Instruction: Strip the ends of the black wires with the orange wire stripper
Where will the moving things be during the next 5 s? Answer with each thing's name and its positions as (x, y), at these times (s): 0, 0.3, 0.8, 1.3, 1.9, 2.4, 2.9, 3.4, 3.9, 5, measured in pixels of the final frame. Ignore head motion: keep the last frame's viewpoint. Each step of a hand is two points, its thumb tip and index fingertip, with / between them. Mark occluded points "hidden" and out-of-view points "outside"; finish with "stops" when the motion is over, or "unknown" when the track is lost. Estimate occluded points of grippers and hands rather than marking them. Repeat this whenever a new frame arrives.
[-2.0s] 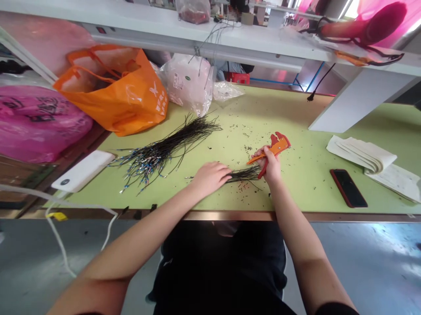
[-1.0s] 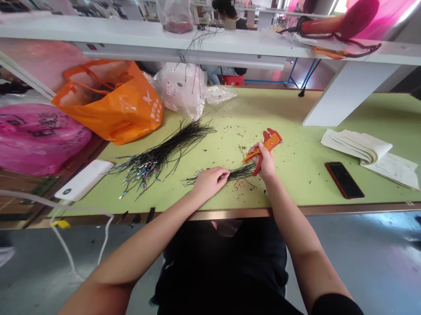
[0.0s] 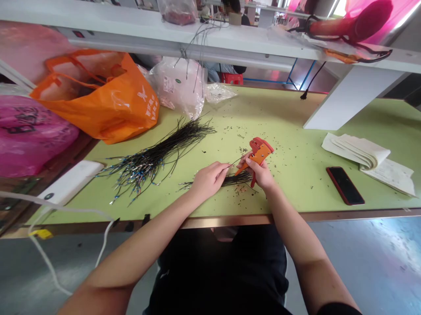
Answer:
orange wire stripper: (257, 157) (257, 156) (243, 150) (247, 150) (249, 151) (243, 158) (243, 161) (246, 159) (251, 156) (250, 157)
single black wire: (225, 168) (230, 171) (222, 170) (222, 168) (224, 170) (227, 175) (224, 173) (221, 163) (217, 161) (220, 164)
left hand: (227, 169)/(231, 168) (240, 169)/(238, 171) (233, 165)/(230, 169) (228, 162)/(230, 167) (230, 165)/(233, 169) (240, 177)/(240, 175) (235, 168)/(239, 167) (224, 165)/(228, 170) (219, 159)/(219, 168) (224, 163)/(223, 172)
right hand: (246, 160)/(245, 161) (248, 156)/(243, 161) (268, 149)/(237, 149) (245, 154)/(236, 153) (246, 157)/(237, 155) (246, 161)/(234, 163) (247, 163)/(237, 170) (250, 160)/(239, 168) (256, 157)/(244, 164) (254, 159)/(243, 166)

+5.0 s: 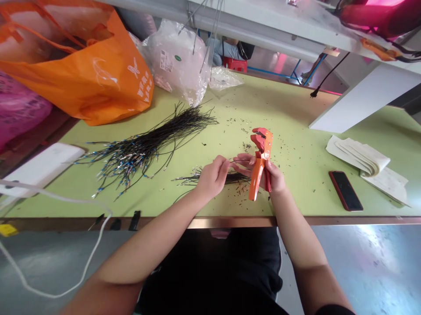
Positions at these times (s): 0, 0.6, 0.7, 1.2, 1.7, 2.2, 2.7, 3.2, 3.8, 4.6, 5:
orange wire stripper: (261, 157) (258, 153) (259, 153) (258, 155) (250, 159) (251, 162) (251, 162) (245, 164) stops
single black wire: (225, 162) (225, 160) (226, 161) (226, 167) (198, 158) (197, 159) (198, 160) (201, 161) stops
left hand: (229, 160)/(226, 170) (227, 161)/(225, 170) (229, 162)/(225, 171) (235, 167)/(235, 170) (216, 152)/(223, 151) (216, 152)/(223, 152) (218, 153)/(225, 153) (220, 155)/(225, 156) stops
right hand: (267, 160)/(251, 166) (248, 160)/(246, 156) (246, 161)/(245, 158) (244, 161)/(245, 163) (241, 170)/(239, 168) (241, 167)/(242, 177) (249, 162)/(243, 174) (246, 166)/(235, 178) (243, 167)/(237, 180) (240, 166)/(239, 180) (240, 167)/(240, 182)

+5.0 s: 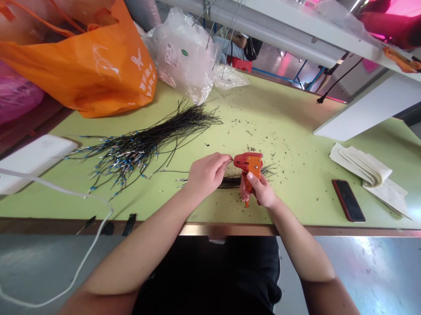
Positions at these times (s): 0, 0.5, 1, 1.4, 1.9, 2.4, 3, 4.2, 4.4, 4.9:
orange wire stripper: (251, 171) (264, 165) (251, 170) (254, 164) (250, 164) (250, 164) (252, 163) stops
single black wire: (205, 165) (197, 162) (201, 165) (207, 174) stops
left hand: (226, 160)/(231, 163) (219, 154)/(224, 155) (225, 158)/(229, 158) (233, 166)/(237, 164) (233, 167)/(233, 171) (234, 169)/(235, 173) (236, 170)/(237, 173) (239, 173)/(240, 176) stops
right hand: (247, 172)/(245, 188) (264, 166)/(252, 179) (252, 176)/(239, 182) (254, 169)/(240, 172) (251, 170)/(239, 169) (249, 170)/(239, 170) (252, 169)/(237, 170) (256, 169)/(242, 173) (256, 169)/(243, 173) (254, 169)/(243, 177)

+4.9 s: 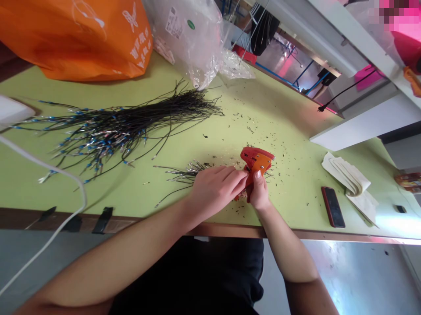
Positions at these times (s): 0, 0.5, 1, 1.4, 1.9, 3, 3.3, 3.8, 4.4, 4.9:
orange wire stripper: (257, 166) (256, 166) (254, 165) (252, 166) (253, 165) (251, 165) (252, 165) (252, 164) (259, 162) (267, 162)
left hand: (242, 174)/(243, 178) (242, 173)/(243, 176) (237, 166)/(238, 168) (237, 166)/(236, 170) (238, 165)/(232, 174) stops

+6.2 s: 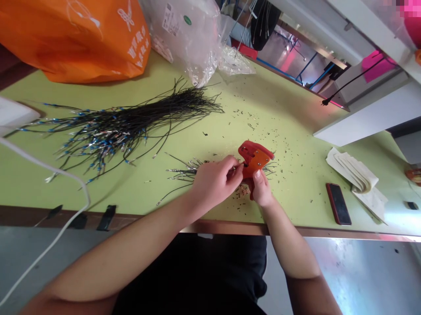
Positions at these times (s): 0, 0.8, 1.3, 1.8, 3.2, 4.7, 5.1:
orange wire stripper: (254, 163) (256, 164) (254, 164) (275, 159) (256, 162) (271, 156) (272, 161)
right hand: (255, 170)/(239, 166) (256, 169)/(240, 167) (256, 168)/(239, 176) (260, 163)/(255, 166) (257, 169)/(241, 168) (257, 160)/(252, 164) (249, 168)/(249, 167)

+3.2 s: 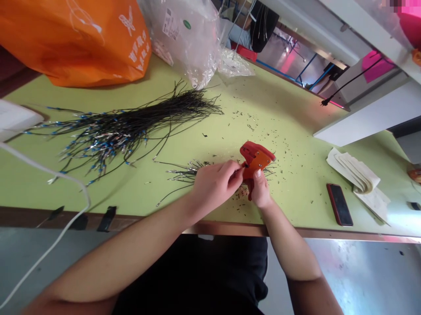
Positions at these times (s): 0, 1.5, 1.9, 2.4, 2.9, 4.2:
orange wire stripper: (255, 163) (270, 157) (271, 161) (287, 157) (286, 156) (296, 158)
single black wire: (208, 171) (207, 172) (210, 169) (215, 152) (171, 106) hidden
left hand: (239, 168)/(237, 174) (240, 169)/(237, 174) (241, 169)/(241, 170) (223, 153)/(223, 154) (188, 117)/(187, 107) (228, 169)/(224, 167)
right hand: (256, 170)/(240, 169) (256, 161)/(251, 165) (247, 169)/(248, 167) (273, 153)/(273, 155) (275, 154)/(271, 156) (289, 153)/(283, 156)

